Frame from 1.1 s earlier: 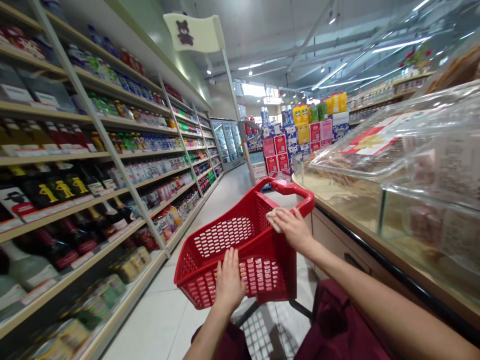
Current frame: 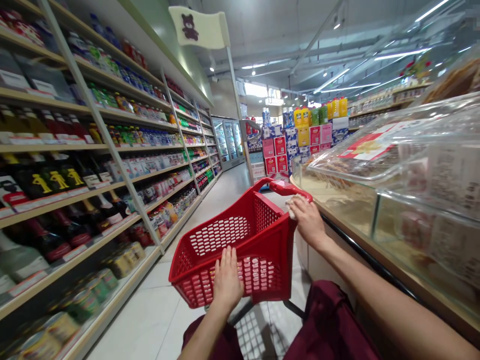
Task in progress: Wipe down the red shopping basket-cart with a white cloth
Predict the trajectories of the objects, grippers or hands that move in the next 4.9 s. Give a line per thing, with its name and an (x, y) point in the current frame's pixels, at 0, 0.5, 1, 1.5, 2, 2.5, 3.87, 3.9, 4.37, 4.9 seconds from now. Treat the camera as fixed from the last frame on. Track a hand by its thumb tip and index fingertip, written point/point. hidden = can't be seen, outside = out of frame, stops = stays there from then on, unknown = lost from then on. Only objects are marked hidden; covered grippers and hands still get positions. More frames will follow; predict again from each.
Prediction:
small red shopping cart: (240, 251) (239, 251) (241, 251) (240, 249) (240, 249) (239, 249) (243, 248) (243, 248) (247, 243) (248, 244)
crumpled white cloth: (293, 209) (274, 222) (267, 229) (262, 229) (249, 247) (254, 242) (221, 259) (217, 263) (212, 268) (202, 276)
left hand: (234, 281)/(233, 250) (235, 282)/(234, 250) (237, 283)/(235, 251) (255, 253)/(250, 232) (241, 249)/(247, 236) (259, 245)/(252, 232) (219, 260)/(224, 250) (218, 261)/(222, 251) (210, 267)/(216, 256) (200, 279)/(205, 265)
right hand: (298, 214)/(288, 206) (287, 221)/(276, 216) (278, 227)/(267, 222) (261, 235)/(260, 218) (272, 227)/(270, 216) (269, 230)/(268, 221) (271, 236)/(264, 228) (271, 236)/(264, 227) (273, 236)/(266, 225) (264, 242)/(258, 231)

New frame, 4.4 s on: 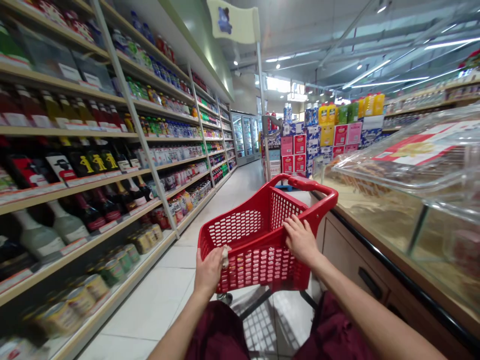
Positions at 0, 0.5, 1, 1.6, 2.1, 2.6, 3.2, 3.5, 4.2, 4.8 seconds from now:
crumpled white cloth: (224, 257) (215, 263) (243, 253) (229, 256) (257, 244) (240, 250) (233, 254) (247, 249) (218, 259) (221, 262)
left hand: (223, 256)/(229, 247) (212, 265)/(218, 253) (240, 252)/(246, 243) (224, 261)/(229, 249) (248, 249)/(254, 238) (236, 252)/(241, 240) (232, 255)/(237, 242) (239, 254)/(245, 241) (216, 261)/(220, 249) (213, 264)/(218, 253)
right hand: (289, 235)/(282, 223) (278, 240)/(273, 228) (272, 251)/(264, 248) (260, 250)/(253, 250) (278, 241)/(271, 226) (277, 243)/(270, 226) (276, 249)/(271, 229) (280, 250)/(273, 229) (281, 250)/(274, 229) (281, 251)/(277, 230)

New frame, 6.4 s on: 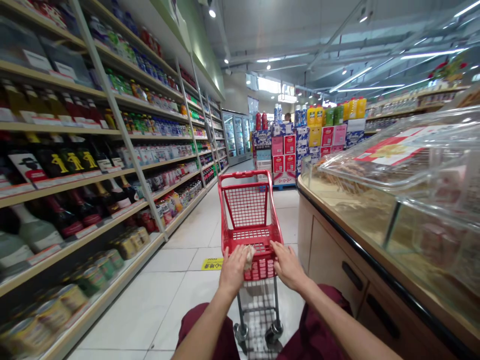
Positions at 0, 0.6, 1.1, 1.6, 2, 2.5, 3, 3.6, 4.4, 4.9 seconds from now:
small red shopping cart: (250, 230) (250, 231) (254, 228) (259, 226) (262, 226) stops
crumpled white cloth: (249, 256) (241, 260) (247, 258) (288, 246) (256, 255) (276, 250) (278, 245) (292, 247) (272, 252) (278, 252)
left hand: (238, 262)/(246, 249) (235, 264)/(242, 250) (248, 273)/(243, 247) (244, 266)/(248, 249) (249, 268)/(255, 249) (251, 272)/(258, 251) (252, 273)/(258, 251) (251, 273)/(257, 252) (249, 271)/(256, 251) (249, 274)/(256, 248)
right hand: (279, 263)/(270, 242) (281, 267)/(273, 245) (248, 266)/(246, 250) (290, 253)/(280, 244) (260, 261)/(255, 246) (280, 249)/(275, 244) (280, 252)/(278, 236) (301, 251)/(290, 236) (280, 255)/(271, 242) (284, 258)/(273, 245)

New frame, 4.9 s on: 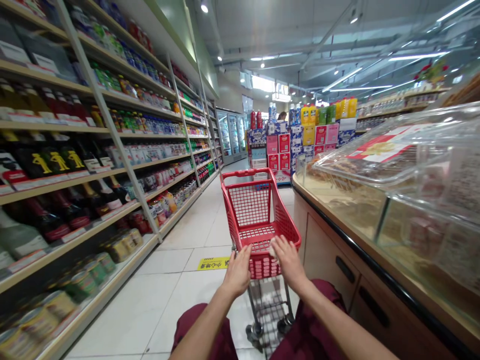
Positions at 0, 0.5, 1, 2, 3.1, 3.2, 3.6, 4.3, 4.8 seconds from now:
crumpled white cloth: (273, 249) (288, 245) (284, 246) (256, 266) (289, 252) (292, 251) (290, 253) (264, 265) (265, 255)
right hand: (279, 254)/(268, 242) (289, 251)/(279, 238) (295, 253)/(283, 238) (265, 281)/(252, 270) (299, 276)/(284, 261) (303, 271)/(290, 253) (301, 268)/(289, 251) (266, 278)/(254, 268) (272, 275)/(261, 264)

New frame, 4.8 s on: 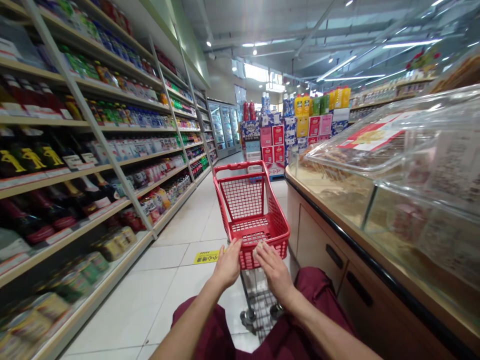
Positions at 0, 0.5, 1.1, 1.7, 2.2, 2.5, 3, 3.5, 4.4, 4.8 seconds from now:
crumpled white cloth: (258, 249) (277, 242) (281, 246) (271, 240) (271, 239) (282, 234) (281, 234) (278, 235) (270, 238) (276, 237)
right hand: (265, 269)/(254, 259) (287, 262)/(274, 251) (291, 261)/(278, 245) (274, 245)/(264, 235) (275, 245)/(267, 235) (283, 245)/(272, 234) (281, 245)/(272, 233) (282, 246)/(272, 233) (276, 248)/(266, 235) (280, 246)/(270, 234)

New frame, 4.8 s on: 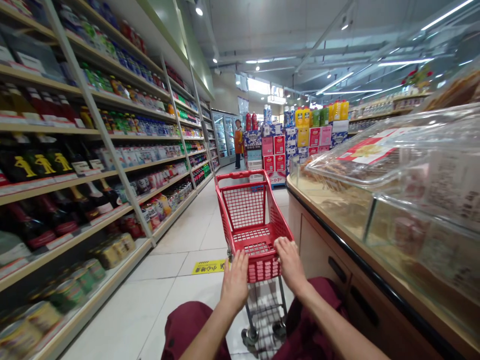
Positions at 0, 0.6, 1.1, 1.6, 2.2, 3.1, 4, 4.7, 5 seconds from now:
small red shopping cart: (252, 229) (253, 229) (253, 228) (252, 228) (252, 227) (252, 228) (250, 232) (232, 242) (221, 241)
crumpled white cloth: (277, 246) (259, 250) (261, 247) (272, 244) (263, 248) (257, 250) (278, 246) (267, 251) (274, 244)
left hand: (238, 280)/(247, 255) (239, 277)/(247, 255) (239, 271)/(246, 250) (235, 271)/(241, 252) (237, 272)/(244, 252) (236, 274)/(243, 253) (250, 262)/(251, 265) (241, 264)/(246, 242) (229, 264)/(233, 238)
right hand: (282, 256)/(272, 242) (272, 262)/(259, 249) (273, 258)/(260, 247) (277, 256)/(265, 242) (272, 259)/(260, 246) (269, 260)/(258, 248) (286, 255)/(275, 244) (279, 268)/(265, 249) (284, 262)/(273, 243)

